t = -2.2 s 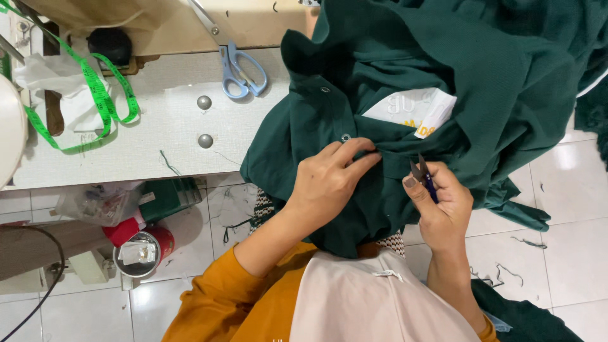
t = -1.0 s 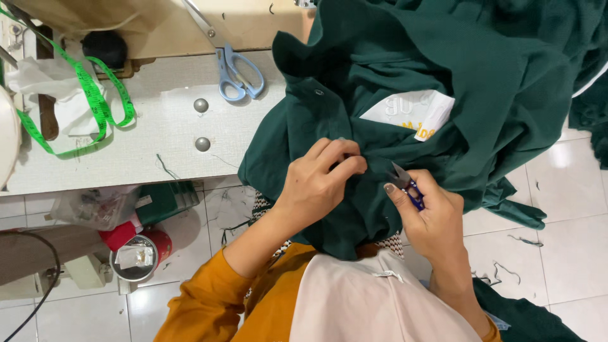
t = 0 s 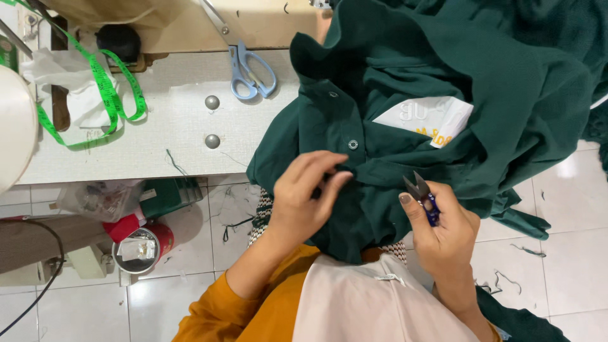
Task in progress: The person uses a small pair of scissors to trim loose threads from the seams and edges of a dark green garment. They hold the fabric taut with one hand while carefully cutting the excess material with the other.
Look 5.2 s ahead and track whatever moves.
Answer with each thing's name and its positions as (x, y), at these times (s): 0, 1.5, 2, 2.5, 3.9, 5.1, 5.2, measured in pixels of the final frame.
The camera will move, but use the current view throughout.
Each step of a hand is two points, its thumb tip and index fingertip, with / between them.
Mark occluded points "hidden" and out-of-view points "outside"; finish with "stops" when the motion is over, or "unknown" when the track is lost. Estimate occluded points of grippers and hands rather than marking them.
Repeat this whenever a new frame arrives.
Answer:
small dark blue thread snips: (425, 198) (400, 191) (411, 190) (419, 187) (479, 217) (405, 194) (403, 195)
left hand: (346, 171)/(345, 159) (295, 158)/(297, 157) (217, 241)/(224, 234) (315, 147)/(374, 128) (374, 175)/(384, 183) (364, 156)/(365, 168) (362, 157)/(365, 168)
right hand: (408, 194)/(412, 196) (386, 189)/(389, 192) (399, 189)/(399, 194) (393, 179)/(409, 170) (452, 206)/(469, 204) (393, 193)/(408, 196) (394, 192)/(407, 200)

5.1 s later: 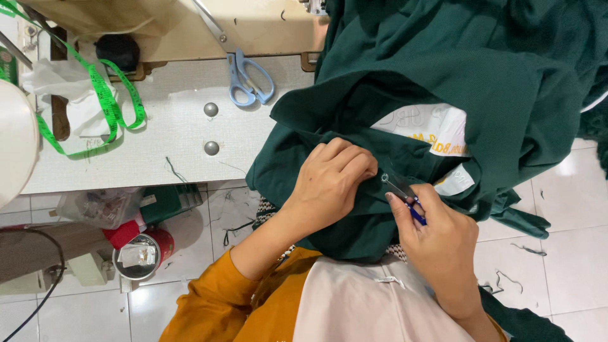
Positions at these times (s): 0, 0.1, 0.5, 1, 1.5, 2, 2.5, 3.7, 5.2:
small dark blue thread snips: (406, 198) (404, 199) (406, 196) (412, 198) (406, 196) (408, 197) (413, 196) (358, 158) (364, 154)
dark green polo shirt: (423, 123) (424, 123) (422, 123) (420, 123) (420, 123) (422, 123) (423, 123) (409, 119) (409, 119)
left hand: (364, 162)/(365, 174) (361, 163)/(365, 174) (378, 174)/(378, 171) (377, 170)/(372, 177) (371, 167)/(370, 176) (371, 166)/(372, 177) (357, 159)/(362, 167) (325, 140)/(329, 140) (323, 163)/(324, 161)
right hand: (393, 197)/(408, 200) (394, 197)/(408, 204) (399, 198)/(413, 205) (403, 203)/(415, 202) (399, 198)/(416, 204) (399, 200)/(417, 205) (403, 195)/(414, 201) (350, 160)/(366, 161) (357, 151)/(365, 159)

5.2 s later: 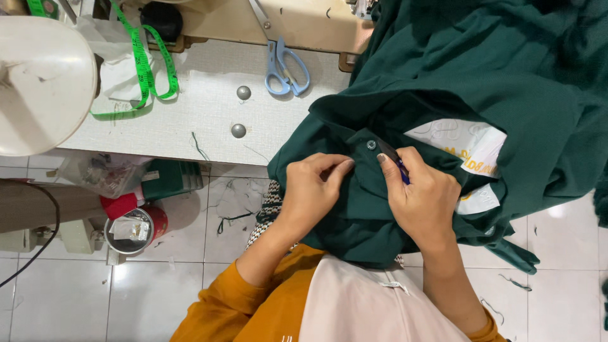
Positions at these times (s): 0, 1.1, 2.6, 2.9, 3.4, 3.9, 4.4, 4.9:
small dark blue thread snips: (394, 160) (410, 157) (394, 162) (404, 157) (396, 162) (401, 162) (373, 161) (374, 157)
left hand: (350, 162)/(352, 160) (274, 204)/(274, 197) (351, 156)/(352, 156) (359, 164)/(353, 162) (334, 160)/(342, 164) (352, 160)/(356, 159) (342, 154)/(348, 157) (348, 161)/(355, 165)
right hand: (389, 155)/(394, 164) (398, 152)/(402, 166) (380, 160)/(387, 169) (388, 153)/(398, 162) (384, 159)/(390, 165) (387, 158)/(392, 165) (366, 166)/(383, 165) (370, 159)/(383, 161)

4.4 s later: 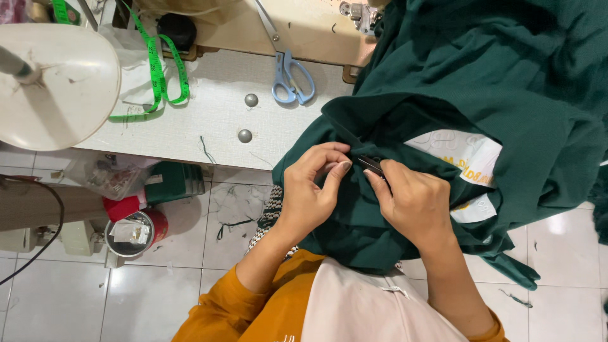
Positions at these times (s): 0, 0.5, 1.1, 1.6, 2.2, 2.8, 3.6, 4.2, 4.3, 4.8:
small dark blue thread snips: (374, 167) (376, 164) (402, 169) (388, 174) (388, 176) (387, 176) (422, 178) (389, 187) stops
left hand: (345, 159)/(351, 162) (351, 166)/(358, 170) (354, 144)/(356, 146) (360, 149)/(365, 158) (364, 149)/(369, 161) (362, 148)/(367, 162) (353, 144)/(358, 160) (366, 166)/(364, 173) stops
right hand: (368, 171)/(384, 171) (372, 165)/(384, 168) (392, 164)/(389, 175) (379, 173)/(386, 180) (379, 174)/(384, 184) (378, 174)/(384, 179) (407, 176)/(406, 184) (383, 189)/(394, 191) (384, 190)/(392, 192) (387, 186)/(390, 196)

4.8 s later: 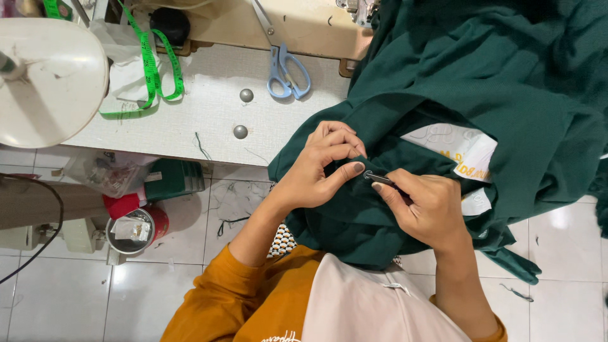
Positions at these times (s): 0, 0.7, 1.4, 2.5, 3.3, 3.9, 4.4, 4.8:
small dark blue thread snips: (387, 182) (493, 186) (539, 205) hidden (512, 163) (588, 205) (449, 226) (449, 232)
dark green polo shirt: (445, 129) (461, 134) (467, 141) (485, 132) (454, 144) (457, 136) (453, 149) (458, 151)
left hand: (364, 163)/(363, 170) (428, 150)/(416, 114) (267, 244)/(270, 254) unknown
right hand: (384, 181)/(387, 191) (468, 171)/(487, 154) (532, 191)/(495, 187) outside (512, 145)/(503, 137) (528, 153)/(537, 173) (418, 212)/(417, 216) (419, 213)/(415, 216)

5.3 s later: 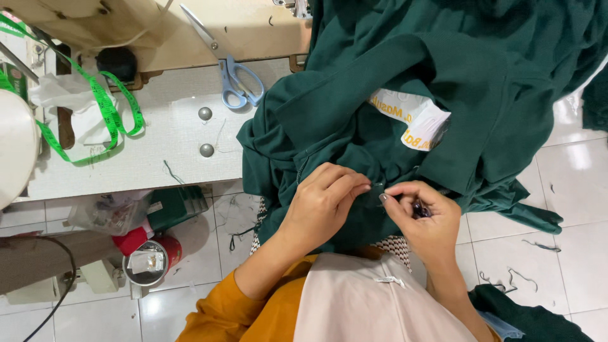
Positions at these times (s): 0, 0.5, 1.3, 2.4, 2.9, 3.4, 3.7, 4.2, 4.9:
small dark blue thread snips: (418, 207) (395, 220) (394, 198) (410, 205) (411, 201) (423, 204) (460, 186) (467, 248) (415, 200)
left hand: (366, 182)/(369, 180) (372, 185)/(368, 188) (381, 195)/(382, 195) (372, 190)/(378, 186) (351, 183)/(358, 195) (315, 224)/(317, 222) (354, 185)/(354, 167) (373, 185)/(367, 178) (372, 186)/(370, 172)
right hand: (383, 197)/(386, 191) (389, 224)/(374, 218) (391, 201)/(394, 200) (389, 199)/(389, 196) (388, 200)/(387, 195) (404, 193)/(404, 187) (442, 172)/(442, 172) (435, 216)/(441, 217) (403, 183)/(399, 188)

